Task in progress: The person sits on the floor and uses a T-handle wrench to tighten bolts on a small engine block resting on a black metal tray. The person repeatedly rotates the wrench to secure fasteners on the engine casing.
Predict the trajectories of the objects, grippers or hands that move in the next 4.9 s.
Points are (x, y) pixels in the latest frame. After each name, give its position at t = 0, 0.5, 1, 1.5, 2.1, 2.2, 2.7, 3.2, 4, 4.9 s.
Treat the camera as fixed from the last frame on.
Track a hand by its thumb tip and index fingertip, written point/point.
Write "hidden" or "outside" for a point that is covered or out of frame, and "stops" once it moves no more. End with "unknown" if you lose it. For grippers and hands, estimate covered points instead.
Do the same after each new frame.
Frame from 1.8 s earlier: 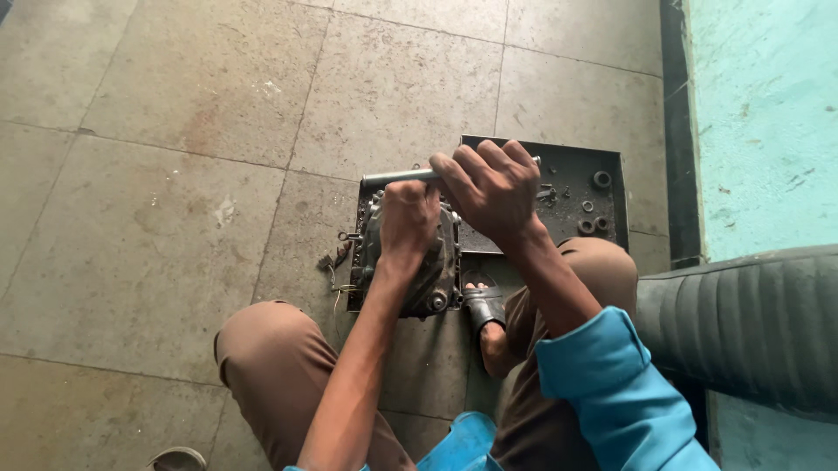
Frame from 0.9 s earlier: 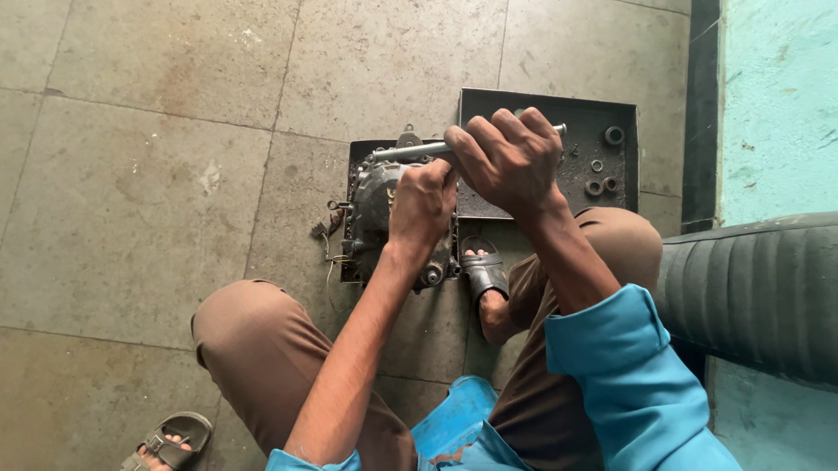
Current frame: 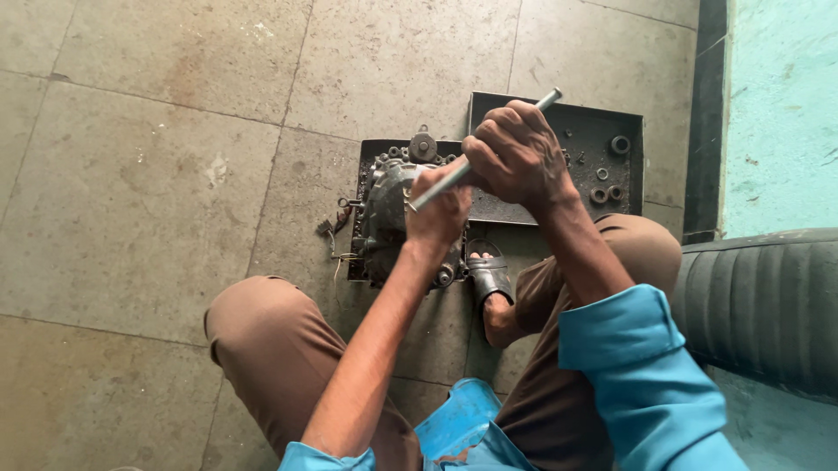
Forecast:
metal T-handle wrench: (479, 156) (499, 166) (500, 148) (504, 149) (501, 154) (496, 158) (504, 143) (512, 144) (509, 146) (515, 148)
left hand: (471, 176)/(472, 153) (475, 174)/(475, 178) (472, 159)/(480, 162) (450, 144)/(454, 120) (497, 196)/(468, 115) (478, 201)/(466, 118) (506, 209)/(472, 132) (489, 206)/(491, 147) (483, 201)/(491, 145) (480, 197)/(497, 134)
right hand: (449, 161)/(474, 149) (449, 152)/(486, 158) (465, 172)/(480, 145) (460, 145)/(479, 142) (457, 160)/(461, 145) (461, 157)/(464, 136) (502, 175)/(488, 123) (503, 173)/(522, 129) (492, 173)/(514, 131) (486, 161)/(527, 134)

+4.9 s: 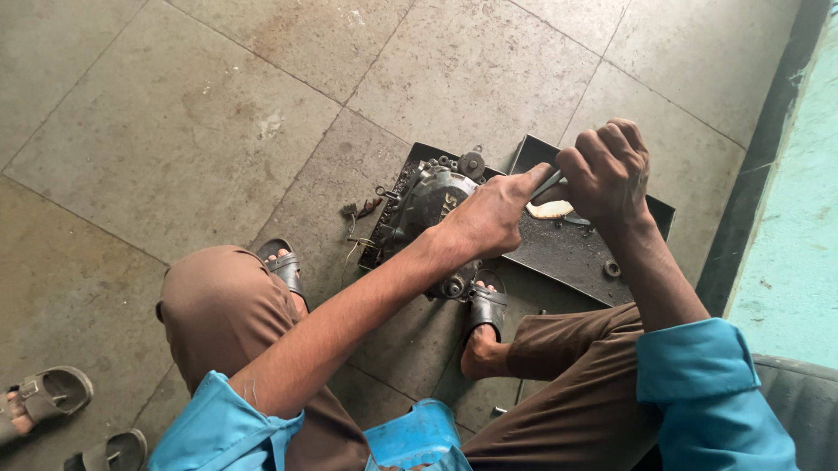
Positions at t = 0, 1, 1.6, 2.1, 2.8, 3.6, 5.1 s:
metal T-handle wrench: (558, 177) (579, 186) (566, 186) (617, 167) (586, 223) (595, 201) (594, 228)
left hand: (509, 213)/(544, 159) (523, 204)/(572, 183) (541, 193)/(553, 179) (588, 198)/(577, 82) (542, 277)/(537, 277) (531, 223)/(532, 224) (558, 229)/(558, 221)
right hand: (527, 179)/(574, 166) (538, 186)/(594, 189) (563, 172)/(579, 191) (615, 136)/(638, 162) (573, 226)/(581, 213) (584, 207)/(575, 196) (559, 213)/(569, 213)

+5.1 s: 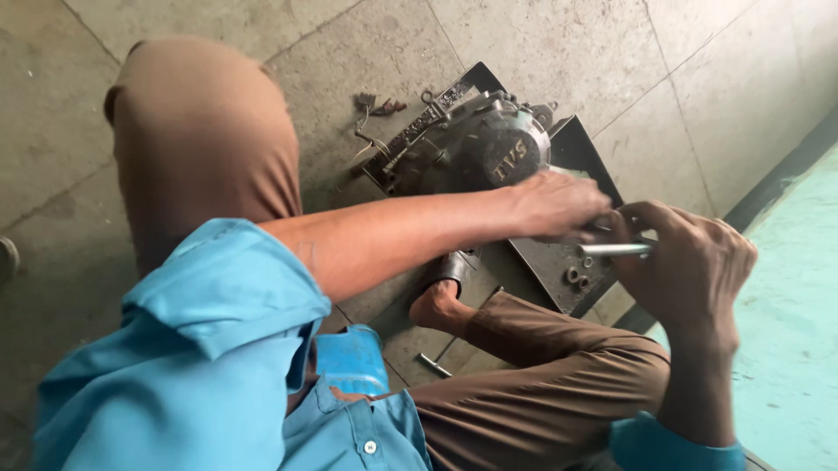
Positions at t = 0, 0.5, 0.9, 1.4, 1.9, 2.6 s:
metal T-handle wrench: (635, 247) (660, 232) (684, 237) (677, 211) (659, 216) (652, 267)
left hand: (586, 231)/(590, 223) (630, 251)/(631, 237) (643, 232)/(630, 226) (626, 217)/(621, 210) (603, 225)/(596, 217) (591, 288)/(590, 266)
right hand: (627, 215)/(634, 220) (646, 228)/(673, 202) (687, 209)/(728, 188) (679, 233)/(692, 178) (651, 206)/(659, 237) (690, 215)/(681, 258)

